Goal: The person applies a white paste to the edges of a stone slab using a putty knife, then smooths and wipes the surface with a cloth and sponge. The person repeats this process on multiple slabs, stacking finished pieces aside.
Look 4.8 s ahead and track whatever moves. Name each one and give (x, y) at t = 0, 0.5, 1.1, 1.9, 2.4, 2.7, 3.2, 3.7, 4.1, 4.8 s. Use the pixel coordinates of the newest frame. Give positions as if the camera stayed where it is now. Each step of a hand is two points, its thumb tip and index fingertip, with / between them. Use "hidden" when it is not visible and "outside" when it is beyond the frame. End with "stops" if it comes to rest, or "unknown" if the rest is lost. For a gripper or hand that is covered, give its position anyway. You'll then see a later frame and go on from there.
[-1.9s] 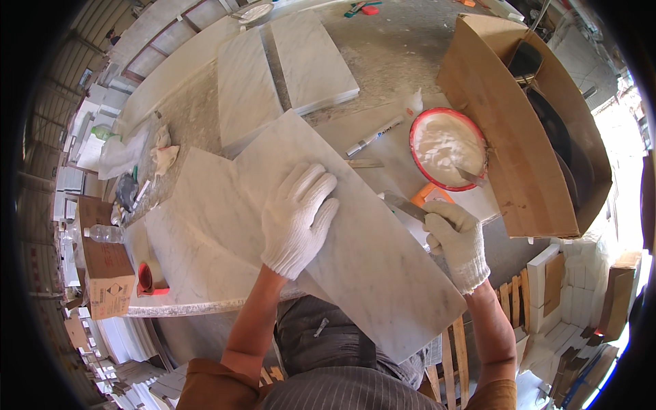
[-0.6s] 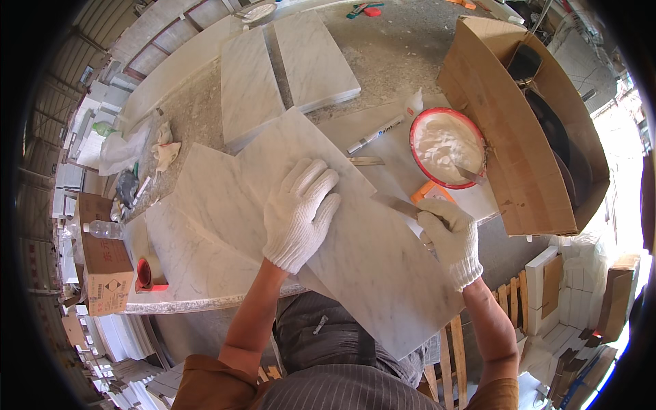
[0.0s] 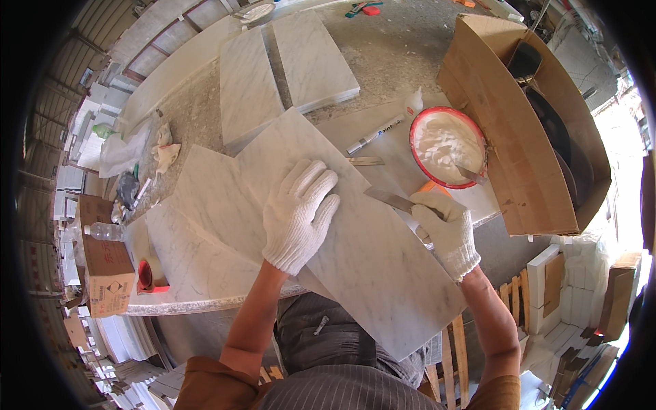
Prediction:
white marble slab: (346, 236) (349, 235) (360, 243) stops
flat metal putty blade: (394, 201) (456, 205) (468, 260) (468, 248) (467, 249) (466, 249) (465, 249) (465, 249) (463, 248) (481, 245)
small white glue bottle: (414, 101) (414, 101) (409, 100) (355, 161) (350, 170) (350, 170) (352, 171) (351, 171) (362, 106) (420, 100)
left hand: (331, 198)/(330, 178) (329, 187)/(326, 169) (402, 112)/(399, 93) (334, 162)/(348, 141) (327, 167)/(345, 153) (329, 170)/(346, 154) (334, 173)/(347, 156) (333, 170)/(346, 155) (364, 123)/(359, 104) (412, 113)/(406, 102)
right hand: (419, 207)/(413, 202) (472, 223)/(466, 216) (475, 275)/(473, 269) (478, 266)/(476, 259) (477, 269)/(474, 260) (475, 269)/(473, 261) (474, 269)/(473, 260) (474, 268)/(472, 260) (472, 269)/(469, 260) (481, 268)/(482, 254)

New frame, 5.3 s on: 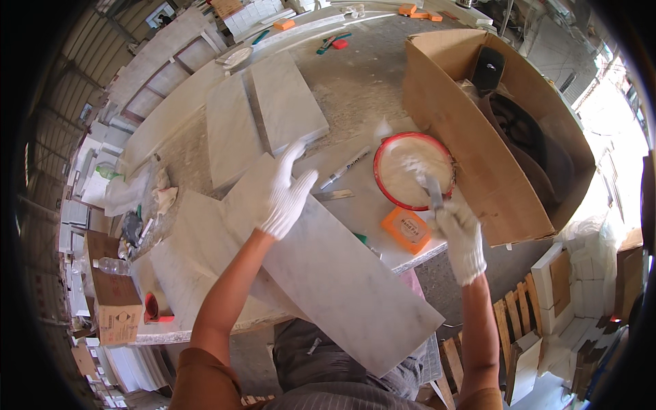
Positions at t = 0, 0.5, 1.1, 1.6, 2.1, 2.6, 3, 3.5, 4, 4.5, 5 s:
flat metal putty blade: (435, 195) (435, 188) (420, 199) (421, 200) (420, 199) (423, 202) (378, 224) (372, 226) (402, 216) (430, 195) (335, 208)
left hand: (312, 174)/(299, 144) (288, 217)/(276, 192) (291, 216)/(279, 192) (291, 216)/(279, 194) (291, 216)/(279, 194) (291, 216)/(280, 194) (291, 216)/(280, 195) (291, 216)/(281, 194) (314, 231)/(301, 202) (359, 260)/(347, 225) (297, 194)/(293, 177)
right hand: (445, 210)/(440, 208) (446, 196)/(441, 191) (440, 205)/(438, 197) (440, 204)/(436, 199) (438, 203)/(434, 198) (437, 205)/(433, 201) (401, 229)/(398, 223) (397, 233)/(395, 225) (427, 227)/(423, 218) (449, 215)/(443, 204) (364, 210)/(356, 204)

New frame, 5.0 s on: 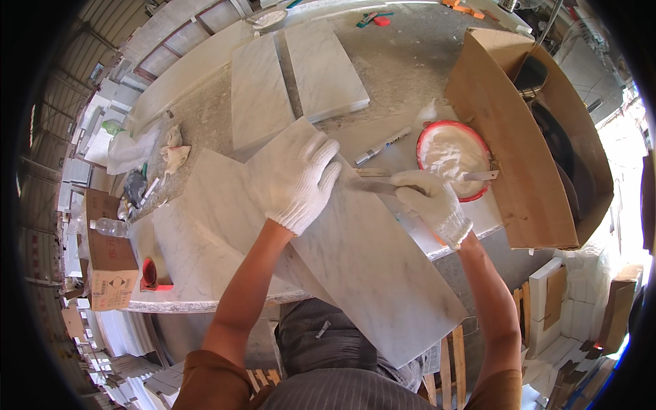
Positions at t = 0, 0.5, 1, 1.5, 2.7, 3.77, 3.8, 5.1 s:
white marble slab: (353, 242) (348, 239) (346, 237) (344, 238) (357, 253) (355, 246) (355, 246) (301, 267)
flat metal putty blade: (371, 187) (358, 196) (361, 202) (361, 206) (483, 227) (477, 240) (474, 240) (268, 231)
left hand: (333, 166)/(331, 148) (334, 167)/(331, 150) (334, 166)/(332, 149) (334, 166)/(330, 152) (330, 168)/(327, 149) (365, 165)/(348, 166) (365, 165)/(346, 167) (284, 191)/(273, 187)
right hand: (403, 193)/(393, 185) (392, 196)/(381, 185) (393, 202)/(384, 194) (395, 204)/(386, 198) (487, 246)/(489, 241) (473, 257)/(470, 252) (473, 256)/(469, 252) (312, 233)/(289, 218)

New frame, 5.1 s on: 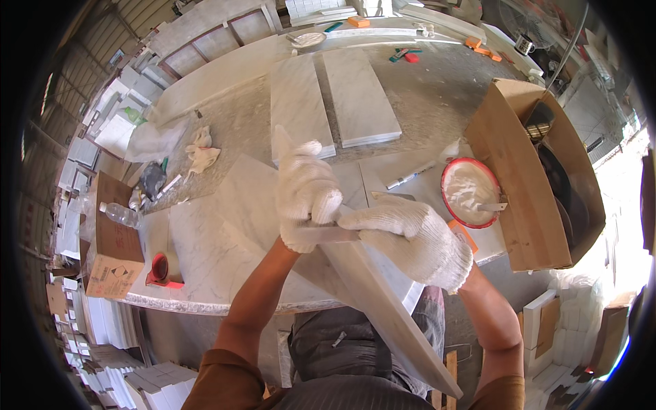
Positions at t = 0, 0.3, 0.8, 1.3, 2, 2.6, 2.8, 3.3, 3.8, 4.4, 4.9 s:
white marble slab: (354, 269) (349, 272) (345, 272) (344, 271) (342, 272) (329, 281) (330, 280) (331, 281) (363, 271) (358, 270) (355, 271)
flat metal putty blade: (330, 235) (328, 252) (329, 264) (333, 305) (310, 265) (335, 276) (335, 274) (329, 278) (358, 235) (331, 235) (325, 233)
left hand: (347, 202)/(335, 197) (349, 218)/(331, 198) (332, 209)/(326, 200) (325, 208)/(322, 205) (315, 212)/(316, 206) (296, 220)/(304, 217) (293, 218)/(300, 216) (301, 216)/(305, 216) (339, 194)/(337, 195) (352, 197)/(336, 193) (350, 202)/(335, 198)
right hand: (369, 239)/(352, 224) (373, 252)/(354, 235) (379, 264)/(357, 250) (386, 297)/(361, 287) (359, 269)/(340, 257) (354, 285)/(345, 282) (346, 284)/(331, 267) (350, 302)/(336, 277) (390, 261)/(374, 236) (381, 241)/(359, 226) (371, 235)/(349, 222)

